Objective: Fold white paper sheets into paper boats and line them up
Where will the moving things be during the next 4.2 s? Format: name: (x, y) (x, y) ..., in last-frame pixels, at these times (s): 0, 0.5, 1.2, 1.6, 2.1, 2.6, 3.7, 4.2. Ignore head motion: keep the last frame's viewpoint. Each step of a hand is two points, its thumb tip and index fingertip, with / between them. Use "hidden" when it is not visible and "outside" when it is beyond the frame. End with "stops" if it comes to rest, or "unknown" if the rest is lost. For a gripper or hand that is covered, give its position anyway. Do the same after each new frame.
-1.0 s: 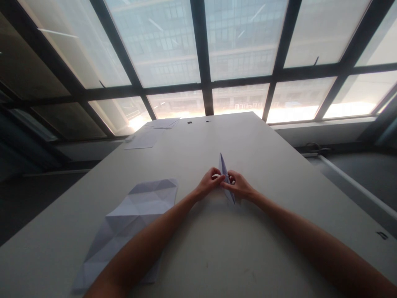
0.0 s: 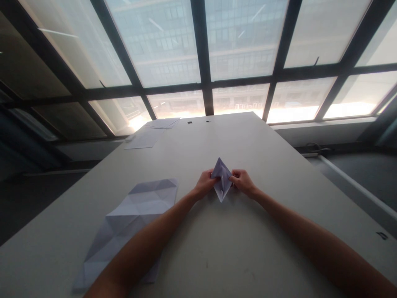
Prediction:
white paper boat: (221, 180) (223, 178) (225, 178) (226, 179) (225, 176) (225, 176) (218, 176) (227, 148)
left hand: (224, 178)/(223, 177) (224, 179)/(224, 179) (222, 179)/(225, 176) (222, 180)/(225, 177) (221, 179)/(222, 172) (209, 169)/(211, 166) stops
right hand: (229, 179)/(232, 181) (232, 177)/(234, 177) (233, 178)/(229, 171) (232, 178)/(229, 172) (232, 178)/(231, 171) (232, 172)/(234, 176) (220, 177)/(222, 179) (230, 149)/(231, 151)

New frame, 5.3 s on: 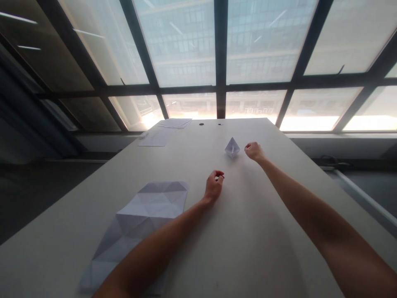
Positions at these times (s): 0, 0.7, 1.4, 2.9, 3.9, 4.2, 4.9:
creased white paper sheet: (143, 222) (143, 222) (145, 238) (255, 207) (249, 209) (253, 208) (256, 204)
left hand: (223, 177)/(224, 175) (184, 168)/(187, 166) (173, 172)/(174, 176) (234, 188)/(234, 177) (235, 194)/(236, 180) (236, 193)/(237, 179) (239, 198)/(236, 179)
right hand: (246, 150)/(244, 150) (190, 186)/(191, 179) (182, 183)/(182, 184) (260, 168)/(259, 163) (252, 183)/(253, 172) (242, 193)/(238, 179) (242, 192)/(242, 177)

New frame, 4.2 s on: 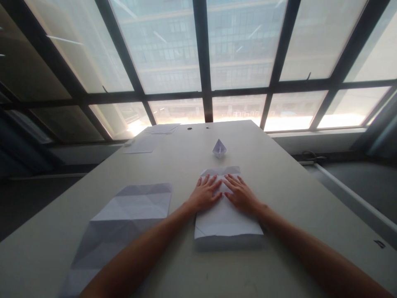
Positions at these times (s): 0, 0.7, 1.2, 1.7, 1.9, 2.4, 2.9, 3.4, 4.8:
creased white paper sheet: (226, 204) (229, 200) (229, 201) (227, 199) (227, 198) (224, 195) (224, 192) (221, 187) (225, 194)
left hand: (221, 194)/(222, 180) (224, 198)/(221, 180) (223, 198)/(221, 180) (222, 195)/(221, 181) (222, 193)/(221, 183) (216, 186)/(219, 185) (213, 178)/(212, 183) (202, 171)/(201, 167) (228, 200)/(228, 181)
right hand: (227, 193)/(222, 180) (227, 192)/(227, 177) (226, 195)/(227, 179) (226, 194)/(226, 180) (227, 192)/(226, 181) (234, 190)/(228, 184) (234, 181)/(234, 180) (238, 177)/(242, 163) (225, 192)/(225, 179)

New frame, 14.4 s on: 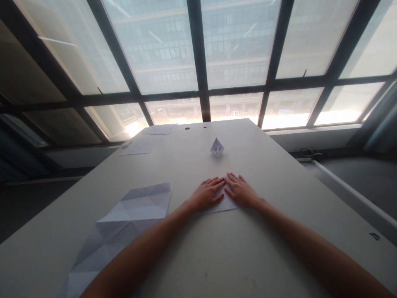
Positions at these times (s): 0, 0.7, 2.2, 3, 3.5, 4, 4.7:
left hand: (224, 195)/(227, 181) (223, 195)/(226, 182) (221, 195)/(222, 187) (223, 195)/(226, 182) (223, 194)/(222, 179) (223, 196)/(223, 179) (217, 182)/(218, 184)

